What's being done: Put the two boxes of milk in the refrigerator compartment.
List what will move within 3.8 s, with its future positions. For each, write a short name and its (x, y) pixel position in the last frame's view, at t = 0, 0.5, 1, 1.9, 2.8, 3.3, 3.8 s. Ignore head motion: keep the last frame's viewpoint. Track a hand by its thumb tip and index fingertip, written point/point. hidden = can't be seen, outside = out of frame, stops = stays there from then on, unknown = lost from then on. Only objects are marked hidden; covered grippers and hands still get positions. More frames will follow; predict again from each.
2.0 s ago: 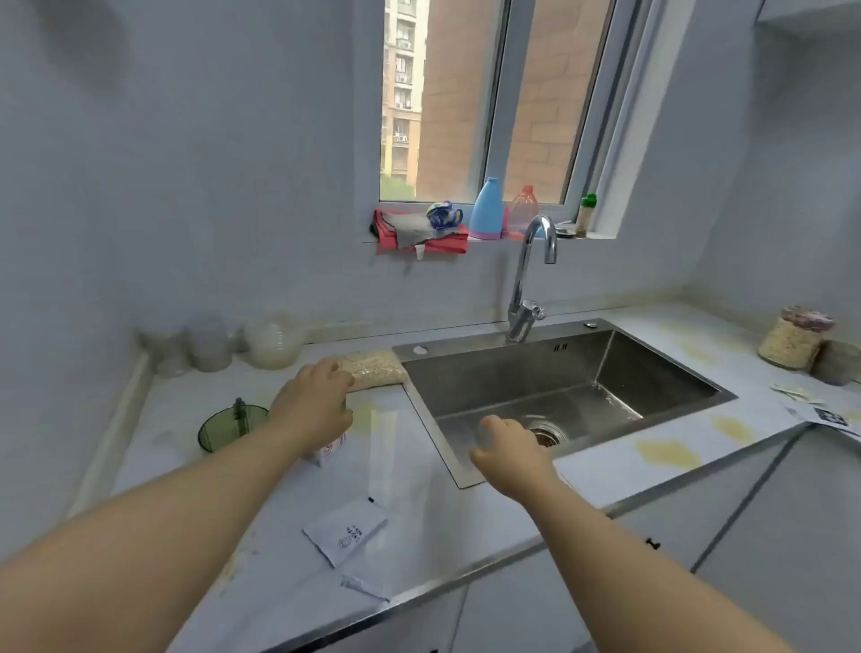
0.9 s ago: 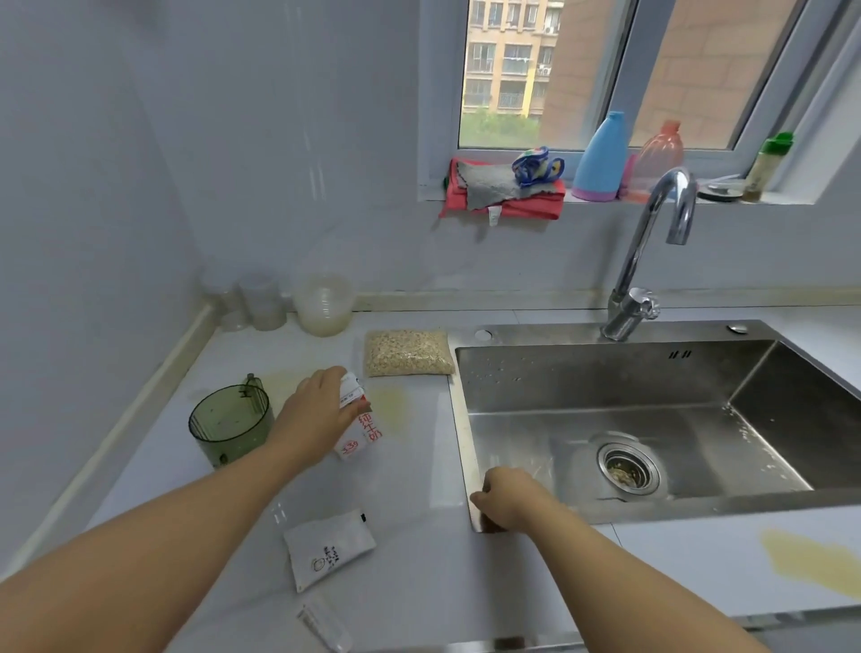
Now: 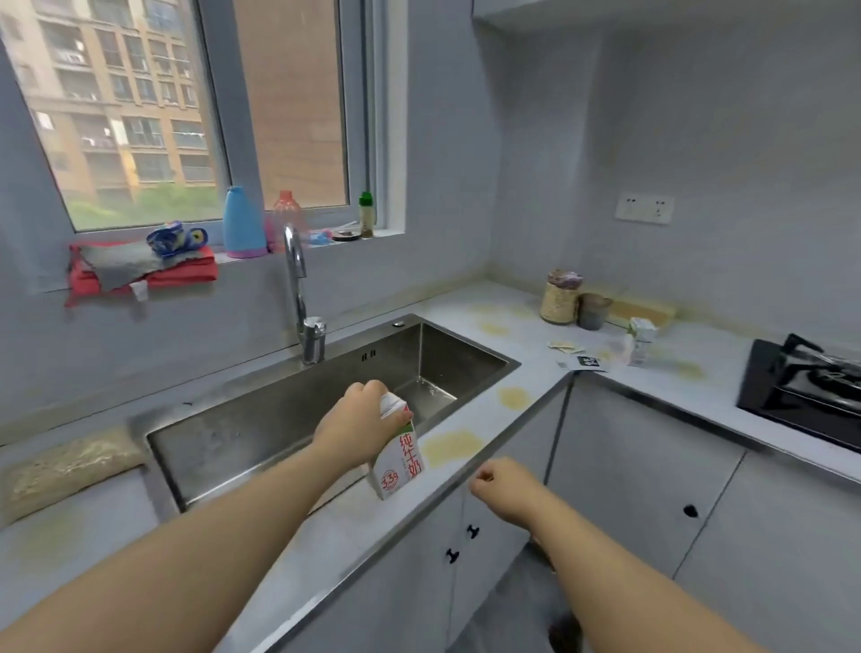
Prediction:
white and green milk carton: (396, 452) (578, 373) (592, 332) (596, 324) (666, 312) outside outside
white and green milk carton: (639, 342) (639, 342) (639, 342) (641, 334) (700, 327) outside outside
left hand: (408, 403)/(389, 392) (596, 344)/(572, 325) (609, 310)/(594, 297) (610, 316)/(607, 303) (681, 307)/(683, 292) outside outside
right hand: (471, 478)/(486, 493) (639, 407)/(640, 421) (653, 345)/(650, 345) (641, 332)/(638, 318) (700, 325)/(709, 314) outside outside

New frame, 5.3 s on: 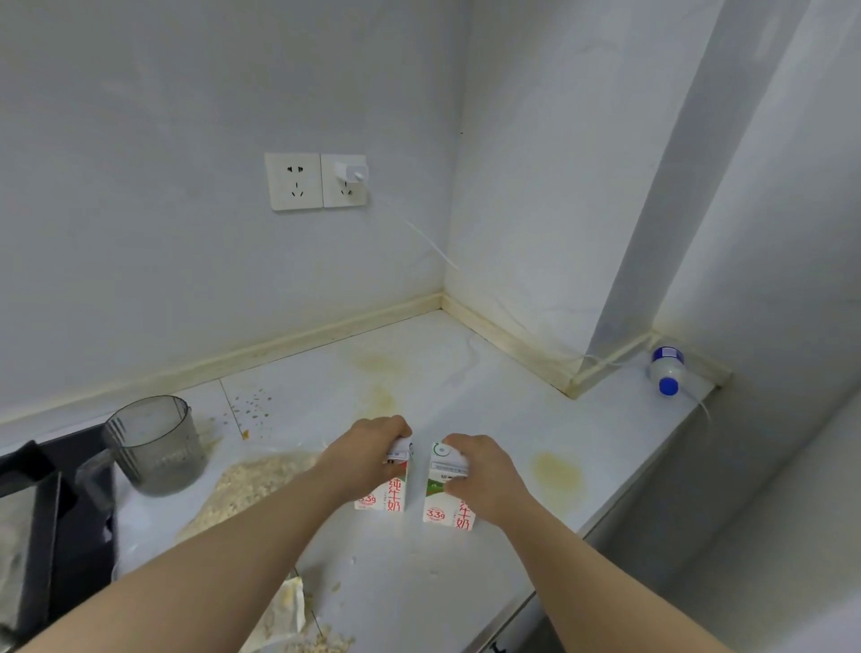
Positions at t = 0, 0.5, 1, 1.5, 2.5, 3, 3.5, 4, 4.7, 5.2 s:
left hand: (405, 459)/(409, 432) (426, 422)/(440, 396) outside outside unknown
right hand: (453, 477)/(439, 437) (490, 462)/(498, 427) outside outside unknown

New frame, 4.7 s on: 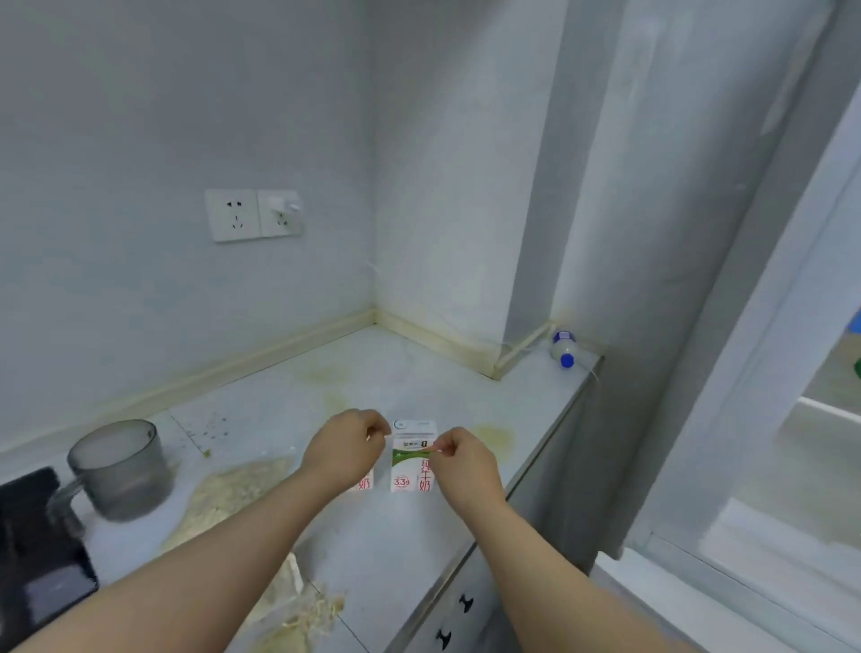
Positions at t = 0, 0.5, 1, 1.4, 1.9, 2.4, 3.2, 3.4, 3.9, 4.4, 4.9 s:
white and green milk carton: (361, 478) (357, 462) (384, 424) (521, 329) outside outside outside outside outside outside outside
white and green milk carton: (413, 456) (403, 458) (426, 435) (587, 357) outside outside outside outside outside outside outside
left hand: (372, 426)/(388, 423) (373, 439)/(367, 419) (403, 411)/(409, 389) (565, 306)/(568, 285) outside outside outside outside outside outside outside
right hand: (442, 454)/(433, 447) (417, 447)/(408, 406) (419, 424)/(427, 401) (569, 324)/(591, 297) outside outside outside outside outside outside outside

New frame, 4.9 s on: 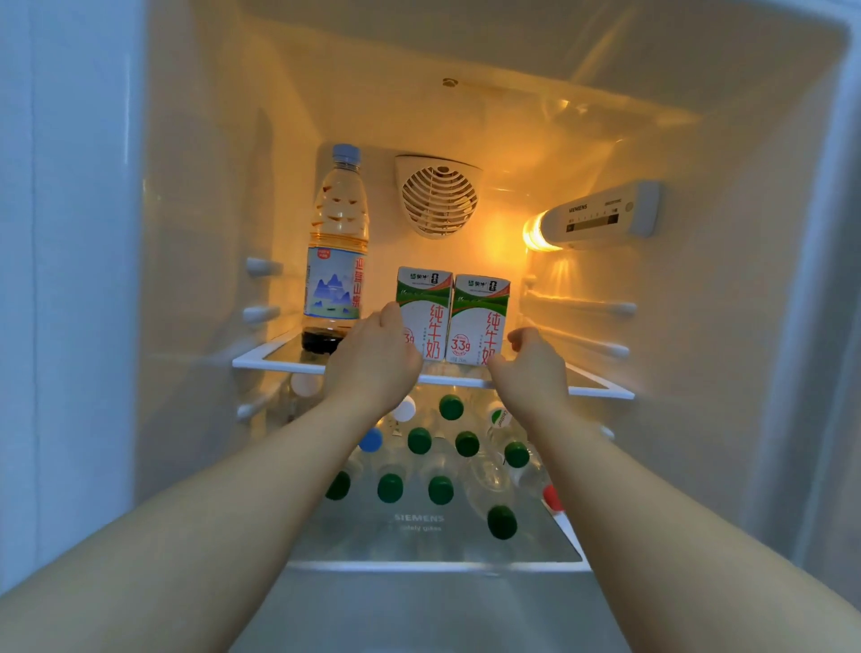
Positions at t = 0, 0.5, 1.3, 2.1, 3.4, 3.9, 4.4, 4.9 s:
white upper refrigerator door: hidden hidden hidden hidden hidden (433, 534) (331, 481) hidden
left hand: (407, 330)/(396, 314) (392, 408)/(405, 382) unknown
right hand: (494, 348)/(510, 328) (496, 427)/(497, 403) unknown

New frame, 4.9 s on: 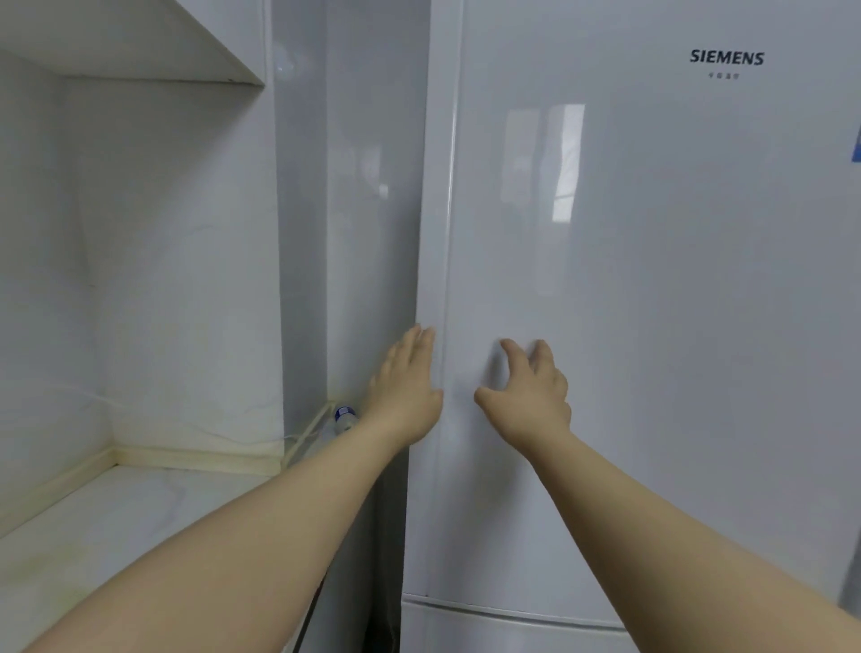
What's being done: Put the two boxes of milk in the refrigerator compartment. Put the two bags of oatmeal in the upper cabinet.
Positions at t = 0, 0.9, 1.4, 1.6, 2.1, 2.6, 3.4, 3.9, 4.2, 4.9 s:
white upper refrigerator door: (639, 310) (804, 416) (804, 416) hidden hidden hidden hidden hidden hidden hidden
left hand: (439, 381)/(427, 322) (371, 459)/(366, 402) outside unknown
right hand: (485, 388)/(503, 335) (428, 465)/(420, 417) outside unknown

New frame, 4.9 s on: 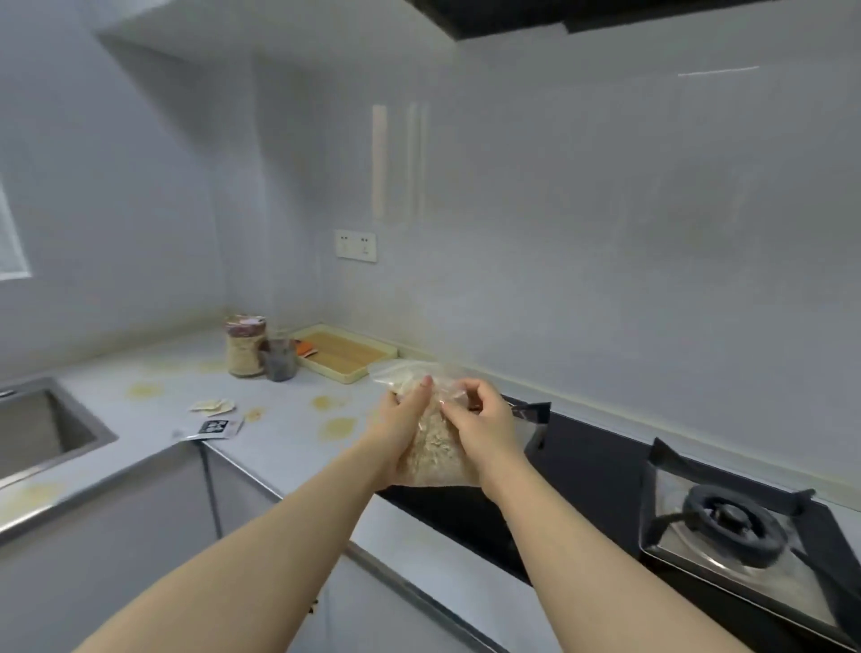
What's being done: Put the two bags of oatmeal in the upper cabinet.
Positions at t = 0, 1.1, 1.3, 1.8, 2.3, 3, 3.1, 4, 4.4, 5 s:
clear zip bag of oatmeal: (433, 431) (229, 359) (214, 344) (213, 343) (213, 359) (184, 352) (184, 352) hidden hidden hidden
left hand: (432, 373)/(423, 397) (227, 337)/(221, 339) (215, 329)/(211, 331) (217, 335)/(220, 335) (214, 352)/(212, 359) (96, 389)/(101, 392) (61, 406)/(68, 407) outside unknown
right hand: (440, 397)/(446, 383) (236, 344)/(236, 355) (229, 337)/(228, 342) (230, 340)/(230, 345) (231, 358)/(230, 361) (136, 387)/(136, 389) (106, 407)/(104, 409) outside outside outside

